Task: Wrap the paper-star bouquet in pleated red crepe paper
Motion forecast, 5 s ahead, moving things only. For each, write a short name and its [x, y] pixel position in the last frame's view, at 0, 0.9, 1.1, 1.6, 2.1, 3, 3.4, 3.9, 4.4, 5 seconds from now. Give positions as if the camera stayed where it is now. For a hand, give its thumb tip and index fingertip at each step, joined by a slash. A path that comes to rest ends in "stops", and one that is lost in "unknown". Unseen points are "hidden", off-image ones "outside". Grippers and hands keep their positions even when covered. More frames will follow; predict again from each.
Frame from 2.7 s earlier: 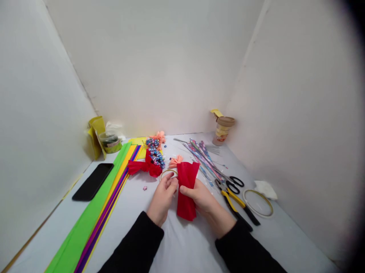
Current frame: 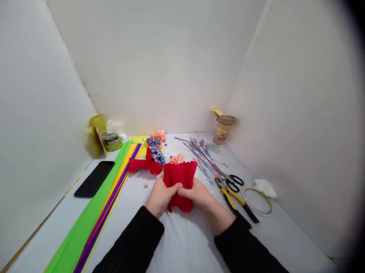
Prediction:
left hand: [183, 182]/[179, 176] [178, 176]/[176, 169] [179, 177]/[178, 168] [180, 180]/[174, 170] [175, 177]/[171, 170] [180, 179]/[178, 170] [176, 178]/[172, 172] [180, 178]/[179, 173] [173, 174]/[172, 169] [176, 177]/[173, 171]
right hand: [178, 190]/[173, 177] [180, 183]/[176, 176] [178, 185]/[174, 178] [182, 179]/[177, 173] [180, 185]/[179, 172] [178, 185]/[174, 176] [181, 180]/[181, 171] [177, 187]/[177, 172] [181, 182]/[183, 173] [181, 178]/[180, 173]

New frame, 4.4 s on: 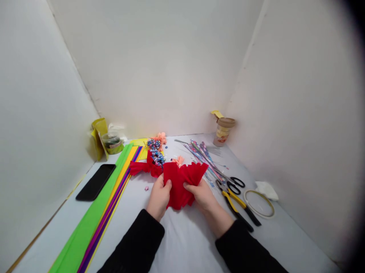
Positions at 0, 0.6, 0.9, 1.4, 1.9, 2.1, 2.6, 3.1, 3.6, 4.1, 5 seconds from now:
left hand: [174, 177]/[173, 171] [177, 179]/[174, 173] [181, 181]/[179, 175] [176, 177]/[173, 170] [175, 177]/[173, 175] [172, 175]/[171, 172] [179, 182]/[173, 173] [179, 184]/[176, 175] [173, 176]/[171, 172] [172, 176]/[167, 170] [181, 184]/[179, 176]

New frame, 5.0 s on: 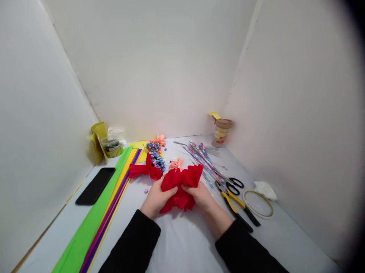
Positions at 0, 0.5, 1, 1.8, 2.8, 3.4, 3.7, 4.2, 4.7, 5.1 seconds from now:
red crepe paper sheet: [180, 187] [180, 195] [183, 182] [184, 187] [181, 188] stops
left hand: [179, 186]/[178, 178] [173, 185]/[175, 181] [171, 186]/[169, 175] [180, 184]/[178, 184] [176, 187]/[177, 178] [183, 185]/[180, 179] [181, 184]/[178, 177] [178, 185]/[175, 174] [181, 187]/[180, 182] [180, 184]/[177, 179]
right hand: [181, 185]/[180, 177] [175, 201]/[172, 188] [184, 183]/[182, 177] [174, 193]/[171, 181] [188, 186]/[185, 174] [179, 192]/[177, 180] [182, 185]/[182, 177] [184, 183]/[183, 176] [181, 184]/[180, 177] [181, 186]/[182, 179]

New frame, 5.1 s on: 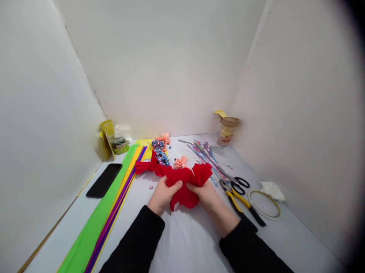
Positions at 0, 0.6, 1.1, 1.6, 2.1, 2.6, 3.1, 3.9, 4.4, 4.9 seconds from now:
red crepe paper sheet: [185, 185] [185, 185] [187, 186] [187, 185] [189, 188] [193, 184] [192, 185] [188, 185] [195, 183] [192, 188]
left hand: [184, 181]/[182, 176] [187, 183]/[184, 176] [185, 183]/[183, 179] [185, 183]/[183, 177] [182, 190]/[184, 186] [188, 187]/[186, 189] [187, 187]/[184, 181] [180, 182]/[182, 182] [173, 173]/[173, 172] [194, 193]/[194, 194]
right hand: [185, 183]/[186, 176] [182, 187]/[181, 177] [185, 182]/[184, 176] [183, 186]/[183, 177] [180, 194]/[181, 186] [189, 181]/[191, 176] [185, 186]/[188, 183] [178, 189]/[177, 180] [192, 177]/[187, 175] [190, 189]/[185, 180]

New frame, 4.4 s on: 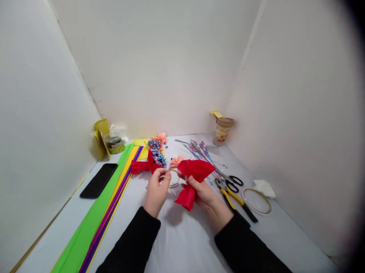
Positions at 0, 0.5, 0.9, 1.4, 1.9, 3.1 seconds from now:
red crepe paper sheet: [191, 182] [188, 187] [183, 179] [188, 179] [193, 177] [192, 181]
left hand: [170, 172]/[170, 172] [190, 192]/[190, 192] [183, 181]/[180, 180] [183, 181]/[181, 183] [181, 186]/[180, 191] [173, 176]/[174, 173]
right hand: [188, 176]/[184, 174] [186, 188]/[182, 179] [177, 189]/[178, 181] [186, 178]/[186, 173] [193, 173]/[188, 172] [191, 179]/[187, 174]

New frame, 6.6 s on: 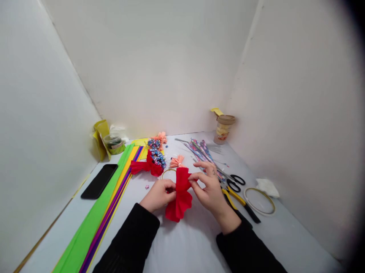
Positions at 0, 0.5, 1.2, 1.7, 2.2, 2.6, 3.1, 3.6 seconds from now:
red crepe paper sheet: [180, 194] [171, 187] [175, 185] [175, 185] [174, 182] [175, 183] [177, 185] [182, 185]
left hand: [178, 194]/[180, 196] [174, 183]/[175, 186] [176, 184]/[174, 182] [179, 186]/[179, 180] [175, 181]/[177, 181] [176, 181]/[179, 178] [181, 185]/[180, 186] [179, 185]/[181, 187]
right hand: [193, 179]/[189, 181] [199, 172]/[199, 165] [183, 183]/[183, 186] [183, 182]/[184, 183] [184, 182]/[182, 183] [183, 181]/[178, 182] [181, 184]/[178, 181] [181, 182]/[185, 186]

